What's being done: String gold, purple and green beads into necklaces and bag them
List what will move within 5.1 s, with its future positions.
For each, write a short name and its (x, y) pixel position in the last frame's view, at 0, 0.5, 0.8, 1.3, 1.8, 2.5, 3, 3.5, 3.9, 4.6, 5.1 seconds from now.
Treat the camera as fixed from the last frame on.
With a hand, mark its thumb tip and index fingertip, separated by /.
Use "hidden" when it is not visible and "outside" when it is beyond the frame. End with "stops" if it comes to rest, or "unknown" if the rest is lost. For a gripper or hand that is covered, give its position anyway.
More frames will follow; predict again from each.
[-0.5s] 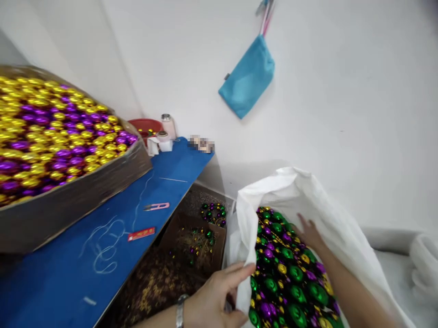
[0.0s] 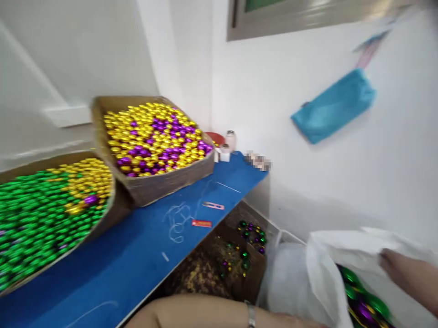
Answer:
white thread: (179, 220) (179, 220) (176, 221) (174, 221) (175, 225) (115, 202) (129, 241) (142, 249) (154, 232) (141, 203) (123, 210)

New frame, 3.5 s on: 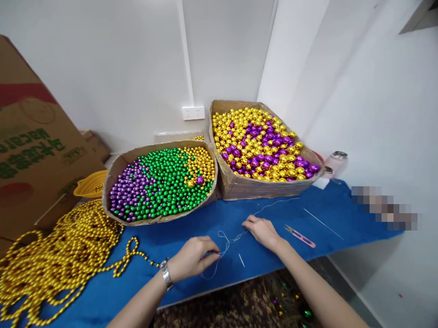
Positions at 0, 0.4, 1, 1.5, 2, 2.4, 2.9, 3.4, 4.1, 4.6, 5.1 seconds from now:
white thread: (233, 240) (242, 229) (248, 201) (238, 201) (246, 223) (261, 230) (244, 252) (233, 250) (228, 252) (232, 251) (226, 253)
long gold bead strand: (62, 255) (62, 255) (62, 255) (62, 255) (62, 255) (62, 255) (62, 255) (62, 255) (62, 255) (62, 255) (52, 264)
left hand: (220, 255)/(222, 255) (234, 241)/(238, 243) (211, 206)/(215, 212) (130, 200)/(136, 200) (155, 198)/(162, 198) (193, 203)/(199, 205) (159, 232)/(163, 233) (153, 240)/(159, 240) (156, 247)/(161, 249) (154, 248)/(159, 250) (151, 245)/(153, 241)
right hand: (247, 226)/(244, 224) (250, 221)/(250, 218) (281, 200)/(279, 202) (290, 205)/(289, 205) unknown

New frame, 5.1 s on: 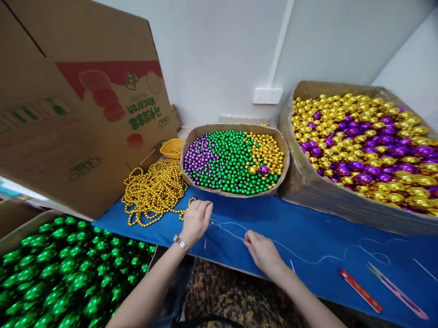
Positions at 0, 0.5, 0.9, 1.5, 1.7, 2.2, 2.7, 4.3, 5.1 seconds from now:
white thread: (287, 250) (307, 250) (289, 241) (283, 241) (283, 244) (280, 238) (289, 233) hidden (324, 258)
left hand: (216, 208)/(217, 206) (281, 220)/(281, 222) (273, 223)/(273, 226) (272, 227)/(267, 232) (276, 236)/(268, 240) (273, 232)/(274, 236) (276, 227)/(271, 234) (225, 223)/(226, 222) (203, 242)/(203, 243)
right hand: (247, 240)/(244, 242) (315, 228)/(298, 220) (284, 241)/(274, 222) (284, 237)/(278, 229) (281, 233)/(273, 227) (277, 238)/(270, 232) (293, 223)/(284, 225) unknown

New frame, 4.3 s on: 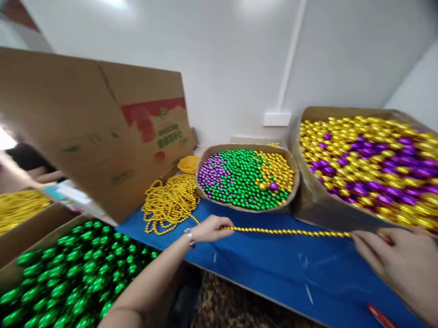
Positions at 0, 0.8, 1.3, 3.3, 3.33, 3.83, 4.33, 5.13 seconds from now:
white thread: hidden (336, 279) (327, 277) (360, 259) (361, 259) (366, 261) (366, 261) hidden
short gold bead strand: hidden hidden hidden (354, 248) (355, 247) (343, 241) stops
pink thread snips: outside outside outside outside outside (357, 281) (282, 242) hidden
left hand: (232, 233)/(233, 233) (211, 253)/(211, 255) (209, 256)/(210, 257) unknown

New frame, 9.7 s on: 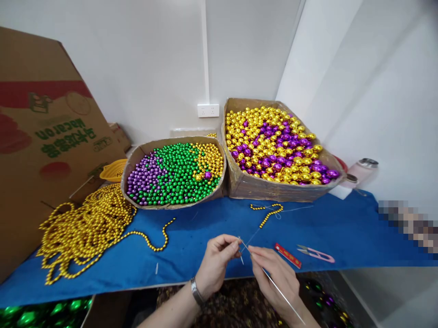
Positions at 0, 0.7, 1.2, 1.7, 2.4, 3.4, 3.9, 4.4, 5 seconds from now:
white thread: (255, 234) (259, 233) (258, 198) (254, 205) (246, 240) (258, 239) hidden hidden (249, 239)
long beading needle: (272, 281) (270, 276) (324, 143) (325, 118) (235, 202) (213, 209) hidden hidden (205, 230)
large gold bead: (199, 177) (199, 177) (199, 177) (199, 177) (199, 177) (191, 180) (187, 185) (183, 190) (183, 190)
left hand: (239, 243)/(241, 242) (239, 235)/(238, 238) (239, 207)/(240, 212) (236, 216)/(239, 220) (198, 179)/(199, 175) (195, 188)/(199, 187) (194, 194)/(197, 187) (177, 211)/(183, 207) (186, 213)/(187, 209)
right hand: (255, 260)/(250, 257) (248, 254)/(243, 249) (306, 146)/(304, 156) (339, 100)/(316, 110) (243, 216)/(240, 214) (229, 225)/(226, 222) unknown

